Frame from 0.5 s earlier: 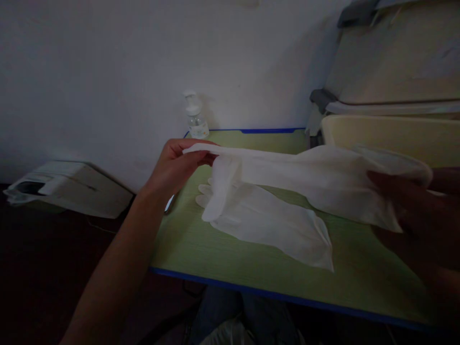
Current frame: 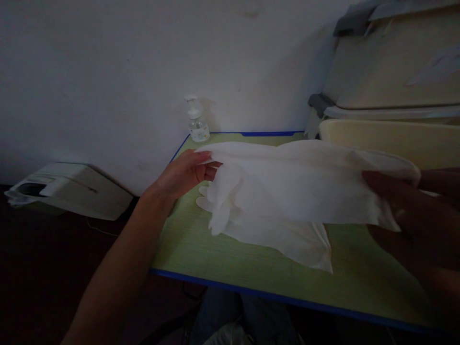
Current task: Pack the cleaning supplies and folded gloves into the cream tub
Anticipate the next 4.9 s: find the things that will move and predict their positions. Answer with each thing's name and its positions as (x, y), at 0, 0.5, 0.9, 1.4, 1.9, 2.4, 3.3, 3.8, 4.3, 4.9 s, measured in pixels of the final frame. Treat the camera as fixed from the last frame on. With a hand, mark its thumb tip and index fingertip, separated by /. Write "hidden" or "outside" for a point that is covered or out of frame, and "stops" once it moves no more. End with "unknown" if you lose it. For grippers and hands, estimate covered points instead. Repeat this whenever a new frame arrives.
white rubber glove: (298, 180) (280, 172) (259, 190) (260, 216) (268, 220) (268, 222) (271, 221) (266, 219) (265, 222) (274, 219)
left hand: (213, 152)/(219, 161) (214, 133)/(224, 133) (205, 185)/(219, 169) (206, 219)/(226, 205) (212, 219)/(232, 212) (208, 214)/(218, 221) (208, 220)/(223, 228) (207, 222)/(224, 226) (207, 222)/(224, 225) (269, 232)/(280, 230)

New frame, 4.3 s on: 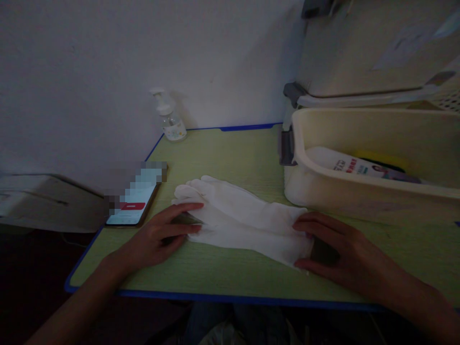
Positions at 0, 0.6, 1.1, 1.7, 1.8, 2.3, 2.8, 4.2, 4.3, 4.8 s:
white rubber glove: (244, 220) (251, 217) (236, 205) stops
left hand: (183, 227)/(202, 229) (242, 234)/(255, 230) (296, 249)/(294, 234) (289, 242)/(292, 233) (287, 241)/(293, 233) (287, 247)/(294, 234) (297, 255)/(298, 231) (298, 267)/(305, 238) (296, 267)/(304, 238) (284, 272)/(306, 264)
right hand: (298, 252)/(292, 228) (299, 256)/(295, 232) (321, 250)/(323, 250) (330, 250)/(315, 251) (332, 250)/(314, 247) (321, 261)/(297, 249) (324, 260)/(307, 253) (324, 256)/(311, 255) (322, 257)/(311, 258) (323, 250)/(310, 255)

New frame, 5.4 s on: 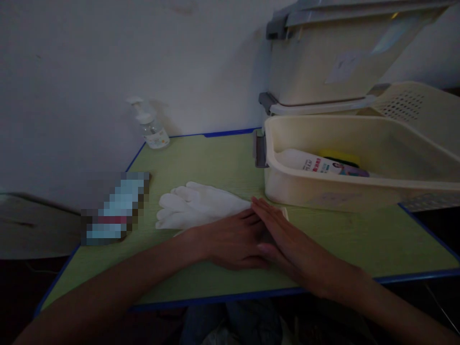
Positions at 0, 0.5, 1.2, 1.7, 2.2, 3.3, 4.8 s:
white rubber glove: (218, 206) (217, 207) (227, 218) (224, 223) stops
left hand: (271, 264)/(282, 239) (270, 268)/(283, 252) (235, 246)/(248, 214) (213, 202)/(224, 197) (181, 185)/(179, 187) (176, 186)/(181, 188) (189, 182)/(189, 183)
right hand: (259, 244)/(251, 205) (271, 248)/(269, 210) (268, 251)/(257, 217) (268, 251)/(255, 222) (269, 255)/(256, 222) (272, 255)/(259, 223) (268, 255)/(255, 220)

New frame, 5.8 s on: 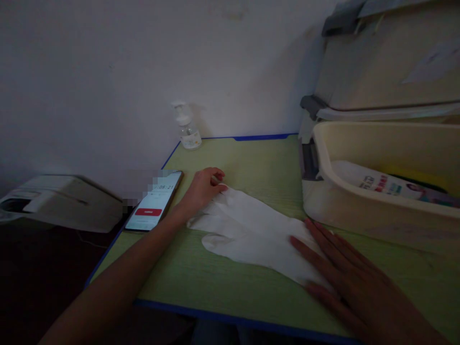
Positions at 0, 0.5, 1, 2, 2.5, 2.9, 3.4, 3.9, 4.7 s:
white rubber glove: (254, 233) (254, 232) (253, 230) (264, 238) (266, 232) (265, 233) (255, 230) stops
left hand: (225, 186)/(224, 179) (223, 184)/(220, 185) (221, 182)/(219, 179) (263, 214)/(265, 205) (274, 244)/(280, 212) (271, 235)/(272, 203) (207, 191)/(205, 191) (209, 188)/(204, 184) (207, 188)/(205, 185)

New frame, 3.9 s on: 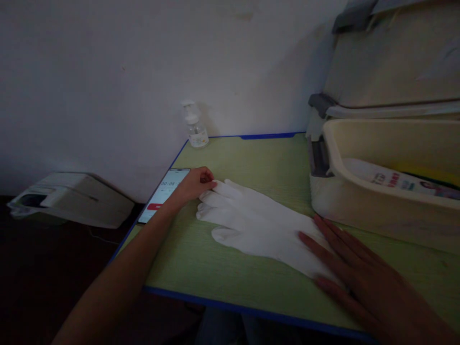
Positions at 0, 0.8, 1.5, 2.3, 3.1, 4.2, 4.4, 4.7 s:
left hand: (217, 185)/(212, 181) (215, 186)/(213, 183) (210, 192)/(201, 197) (203, 191)/(202, 185) (201, 203)/(193, 207) (199, 201)/(200, 200) (196, 202)/(200, 198) (193, 202)/(199, 196)

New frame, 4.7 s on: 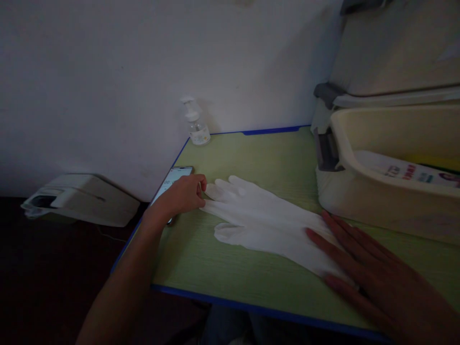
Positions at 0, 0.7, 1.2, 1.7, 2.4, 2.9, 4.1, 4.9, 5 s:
left hand: (197, 200)/(202, 194) (200, 202)/(207, 206) (207, 197)/(202, 199) (205, 200)/(199, 203) (205, 199)/(199, 205) (202, 199)/(197, 205) (200, 198)/(196, 202) (203, 201)/(201, 204) (201, 201)/(199, 205)

